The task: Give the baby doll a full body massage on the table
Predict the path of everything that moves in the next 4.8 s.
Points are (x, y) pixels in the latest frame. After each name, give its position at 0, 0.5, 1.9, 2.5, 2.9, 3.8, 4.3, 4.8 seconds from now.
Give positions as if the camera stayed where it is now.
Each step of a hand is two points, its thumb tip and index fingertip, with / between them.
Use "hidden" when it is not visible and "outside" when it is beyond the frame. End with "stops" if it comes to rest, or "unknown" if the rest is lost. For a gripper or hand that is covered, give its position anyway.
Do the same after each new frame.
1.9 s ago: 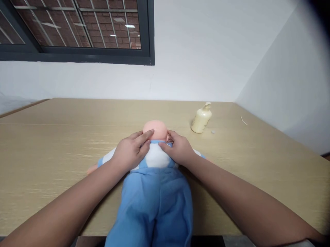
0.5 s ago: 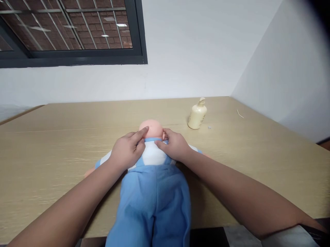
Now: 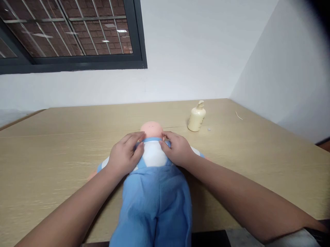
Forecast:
baby doll in blue and white overalls: (156, 176) (155, 172) (161, 159) (189, 177) (195, 197) (194, 207) (190, 220) (190, 218)
left hand: (142, 143)/(145, 134) (145, 158)/(131, 171) (156, 199)/(159, 166) (172, 222)/(181, 182) (175, 219)/(188, 191) (169, 204)/(181, 193) stops
right hand: (163, 142)/(161, 136) (159, 153)/(168, 146) unknown

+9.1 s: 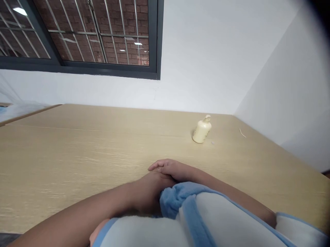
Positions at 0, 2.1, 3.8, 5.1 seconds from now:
baby doll in blue and white overalls: (192, 220) (167, 156) (159, 168) (160, 179)
right hand: (156, 172)/(150, 171) (177, 138)/(171, 137) (173, 117)/(171, 119) (167, 134)/(166, 129)

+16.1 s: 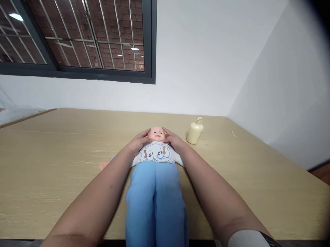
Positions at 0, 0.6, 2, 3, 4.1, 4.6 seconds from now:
left hand: (153, 140)/(154, 130) (156, 142)/(153, 130) (156, 141)/(155, 131) (149, 130)/(147, 128) (187, 112)/(192, 118) (155, 113)/(165, 115)
right hand: (163, 142)/(161, 128) (156, 143)/(161, 128) (160, 143)/(159, 129) (174, 126)/(171, 121) (201, 124)/(197, 116) (151, 133)/(157, 120)

